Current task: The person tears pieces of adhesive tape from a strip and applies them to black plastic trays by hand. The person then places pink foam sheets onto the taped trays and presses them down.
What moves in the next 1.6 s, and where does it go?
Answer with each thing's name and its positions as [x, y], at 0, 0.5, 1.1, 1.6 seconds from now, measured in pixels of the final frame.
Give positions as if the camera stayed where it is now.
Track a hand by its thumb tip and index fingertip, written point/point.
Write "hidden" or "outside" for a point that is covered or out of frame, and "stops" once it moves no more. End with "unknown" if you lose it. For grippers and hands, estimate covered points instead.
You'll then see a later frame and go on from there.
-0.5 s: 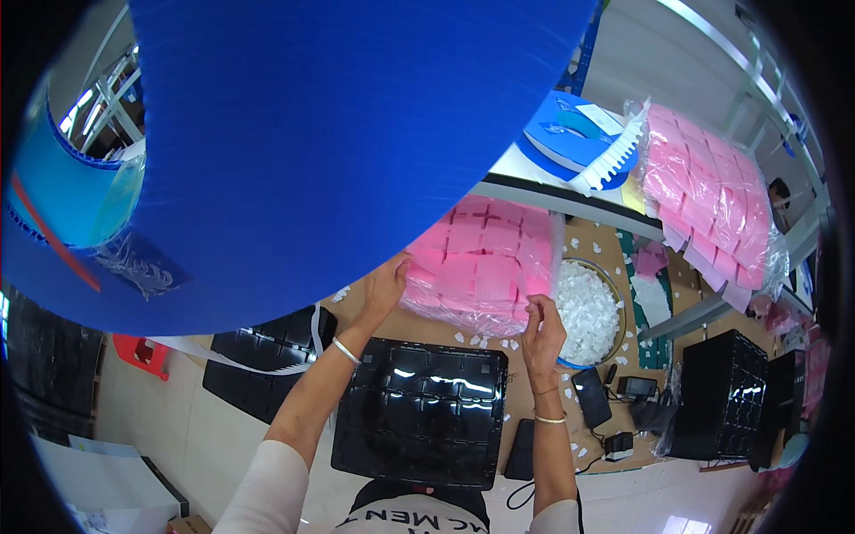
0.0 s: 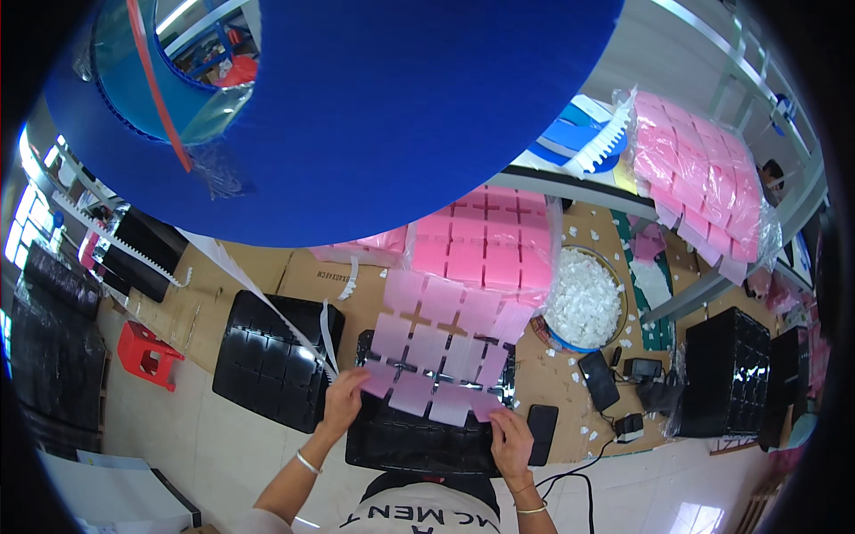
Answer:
pink foam sheet: [444, 347] [431, 399] stops
left hand: [358, 382]/[368, 374] [356, 444]/[365, 434] [360, 450]/[367, 439] [368, 459]/[371, 441]
right hand: [497, 420]/[496, 415] [487, 462]/[486, 456] [484, 477]/[484, 464] [484, 479]/[483, 461]

